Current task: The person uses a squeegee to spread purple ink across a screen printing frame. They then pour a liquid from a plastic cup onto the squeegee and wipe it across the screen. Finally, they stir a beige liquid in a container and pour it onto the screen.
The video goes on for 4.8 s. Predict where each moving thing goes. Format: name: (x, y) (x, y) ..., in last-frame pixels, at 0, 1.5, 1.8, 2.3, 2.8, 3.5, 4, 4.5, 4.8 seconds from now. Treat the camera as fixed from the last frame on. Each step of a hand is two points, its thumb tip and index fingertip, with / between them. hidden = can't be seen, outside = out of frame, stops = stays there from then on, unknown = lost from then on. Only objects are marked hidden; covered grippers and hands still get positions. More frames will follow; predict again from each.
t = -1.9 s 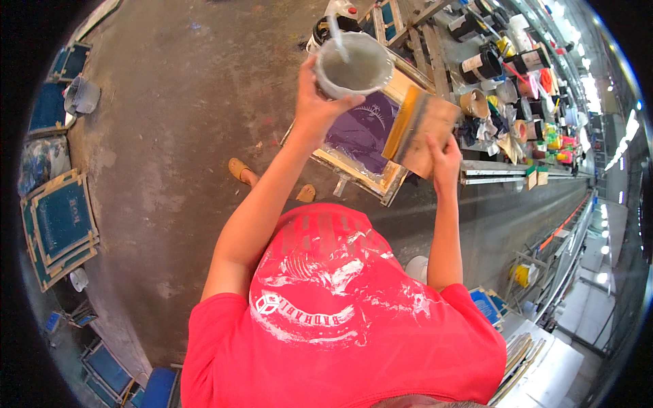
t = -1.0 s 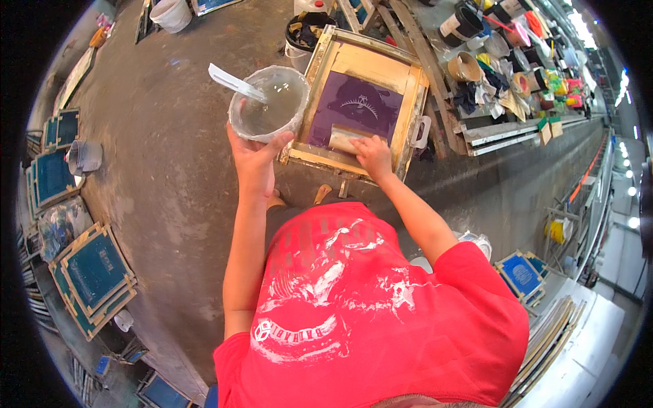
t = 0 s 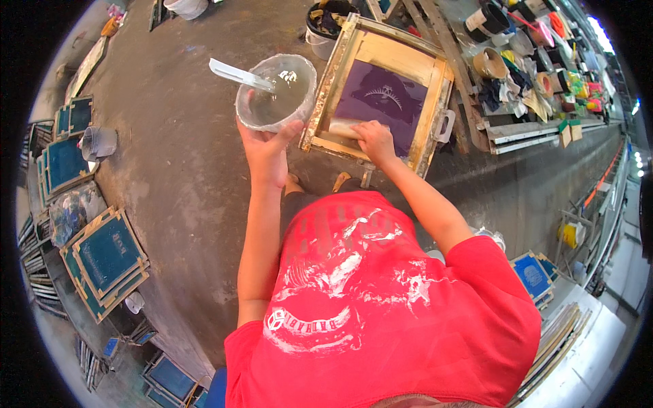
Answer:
clear plastic cup with spatula: (276, 94) (307, 152) (324, 148) (395, 122) (410, 60) (375, 54) (378, 51) (395, 77) (384, 69)
wooden squeegee with yellow blade: (350, 129) (376, 132) (385, 128) (468, 99) (513, 96) (491, 91) (490, 85) stops
left hand: (301, 125)/(256, 93) (316, 175)/(296, 145) (326, 170)/(311, 139) (390, 147)/(382, 107) (426, 87)/(399, 39) (395, 93)/(353, 32) (389, 97)/(342, 38) (402, 114)/(370, 62) (395, 107)/(354, 57)
right hand: (360, 139)/(354, 126) (376, 132)/(372, 123) (394, 121)/(387, 114) (477, 130)/(501, 104) (498, 117)/(527, 103) (492, 110)/(503, 94) (497, 110)/(510, 97) (504, 119)/(527, 98) (497, 123)/(523, 101)

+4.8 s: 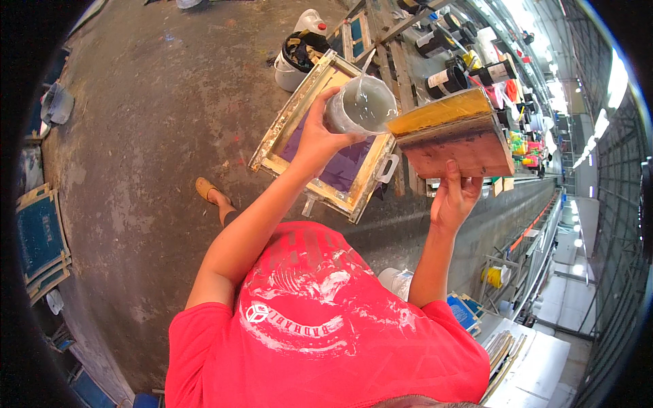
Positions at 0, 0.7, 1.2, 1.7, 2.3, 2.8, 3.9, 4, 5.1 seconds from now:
clear plastic cup with spatula: (362, 106) (365, 98) (377, 71) (298, 71) (267, 84) (280, 87) (263, 158) (265, 162) (401, 60)
wooden squeegee with yellow blade: (452, 136) (435, 135) (419, 143) (331, 163) (289, 160) (340, 180) (339, 168) (341, 162) (481, 96)
left hand: (363, 140)/(339, 89) (366, 133)/(340, 79) (382, 110)/(349, 54) (313, 109)/(271, 65) (280, 121)/(242, 81) (292, 127)/(255, 82) (263, 183)/(247, 144) (263, 186)/(249, 149) (420, 87)/(390, 33)
right hand: (450, 164)/(473, 149) (434, 164)/(452, 147) (421, 165)/(433, 151) (341, 173)/(340, 161) (301, 167)/(293, 157) (350, 184)/(339, 178) (347, 163)/(339, 161) (349, 157)/(340, 155) (469, 120)/(482, 112)

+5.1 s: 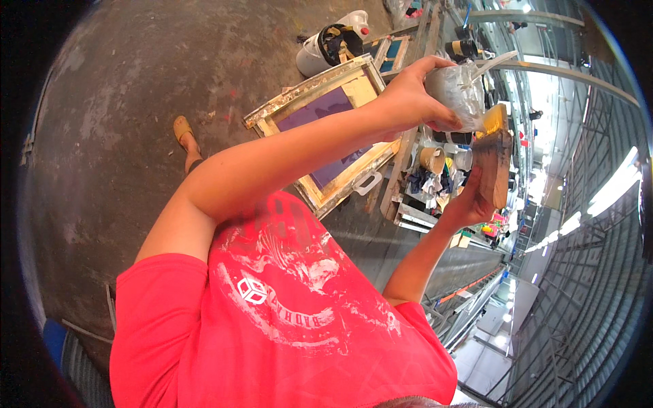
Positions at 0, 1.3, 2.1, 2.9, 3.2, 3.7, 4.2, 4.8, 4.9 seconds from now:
clear plastic cup with spatula: (455, 97) (408, 100) (447, 81) (434, 112) (439, 104) (385, 80) (327, 64) (303, 55) (309, 58)
wooden squeegee with yellow blade: (493, 155) (478, 166) (447, 164) (456, 174) (456, 162) (339, 148) (306, 128) (271, 137) (275, 138)
left hand: (462, 125)/(455, 72) (397, 131)/(392, 76) (436, 120)/(429, 52) (426, 132)/(424, 92) (421, 125)/(429, 78) (366, 116)/(369, 53) (314, 100)/(310, 44) (291, 90)/(289, 46) (296, 93)/(295, 48)
right hand: (474, 170)/(487, 168) (471, 188)/(490, 182) (439, 180)/(453, 172) (443, 172)/(463, 179) (445, 169)/(466, 169) (351, 169)/(352, 150) (309, 141)/(311, 128) (275, 153)/(278, 135) (278, 153)/(278, 137)

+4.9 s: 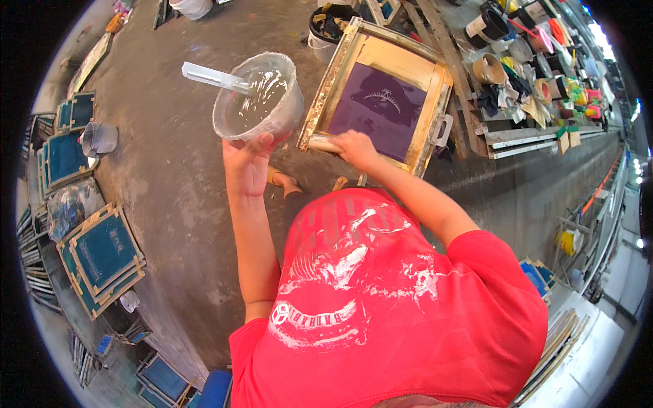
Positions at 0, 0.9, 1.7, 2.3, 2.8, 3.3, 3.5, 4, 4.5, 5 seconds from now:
clear plastic cup with spatula: (258, 99) (283, 109) (342, 120) outside outside outside outside outside stops
wooden squeegee with yellow blade: (329, 144) (419, 151) (432, 78) (410, 42) (447, 53) (442, 157) (419, 184) (366, 155) (357, 71) (328, 74)
left hand: (268, 135)/(247, 98) (282, 152)/(253, 105) (337, 153)/(330, 109) (354, 38)/(350, 4) (360, 30)/outside outside outside outside outside (325, 46)/(321, 52)
right hand: (340, 153)/(330, 141) (424, 155)/(415, 154) (453, 83)/(440, 72) (421, 85)/(419, 50) (451, 94)/(446, 62) (430, 171)/(441, 172) (420, 194)/(427, 203) (377, 164)/(374, 166) (340, 72)/(339, 73) (308, 79)/(308, 78)

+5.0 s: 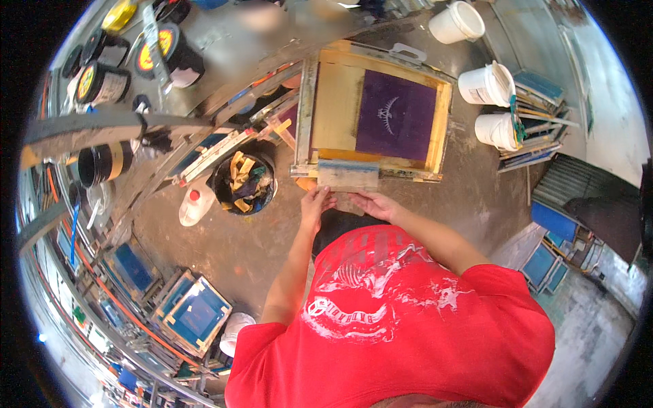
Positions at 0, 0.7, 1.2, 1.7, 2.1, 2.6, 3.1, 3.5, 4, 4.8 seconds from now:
tub of beige ink: outside outside outside (335, 13) (327, 138) (262, 328) (222, 349) (177, 324) (154, 301) (127, 293)
white stirring spatula: (342, 6) (342, 6) (338, 2) (352, 7) (352, 140) (288, 359) (216, 353) (165, 341) (156, 324) (124, 326)
left hand: (326, 187)/(329, 188) (298, 137)/(288, 140) (336, 17)/(297, 2) (340, 27)/(305, 19) (340, 144)/(297, 130) (284, 307)/(240, 294) (243, 326)/(205, 318) (204, 302)/(168, 299) (185, 286)/(151, 270) (157, 287)/(126, 258)
right hand: (361, 189)/(352, 188) (391, 121)/(391, 127) (337, 7)/(346, 18) (348, 11)/(343, 10) (357, 126)/(345, 117) (300, 327)/(291, 334) (221, 330)/(216, 329) (168, 316)/(163, 315) (161, 297)/(158, 294) (146, 305)/(137, 309)

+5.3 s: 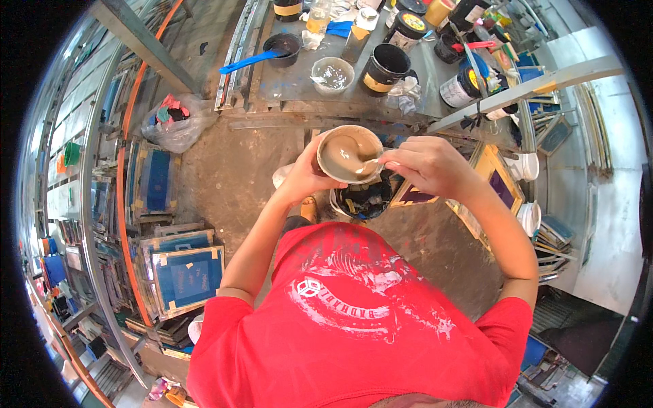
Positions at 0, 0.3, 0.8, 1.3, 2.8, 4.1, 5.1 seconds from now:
tub of beige ink: (350, 155) (353, 148) (355, 148) (353, 139) (285, 117) (344, 137) (316, 169)
white stirring spatula: (370, 164) (374, 131) (369, 163) (369, 146) (270, 93) (336, 112) (311, 143)
clear bottle of yellow liquid: (318, 17) (318, 17) (318, 17) (318, 17) (336, 8) (403, 140) (438, 87)
left hand: (345, 186)/(338, 133) (350, 180)/(340, 127) (349, 182)/(347, 125) (345, 173)/(347, 119) (293, 147)/(268, 107) (344, 169)/(330, 119) (317, 198)/(310, 151)
right hand: (394, 168)/(391, 163) (386, 125)/(390, 123) (397, 180)/(375, 173) (394, 142)/(384, 136) (329, 12)/outside (412, 161)/(415, 127) (410, 101)/(415, 100)

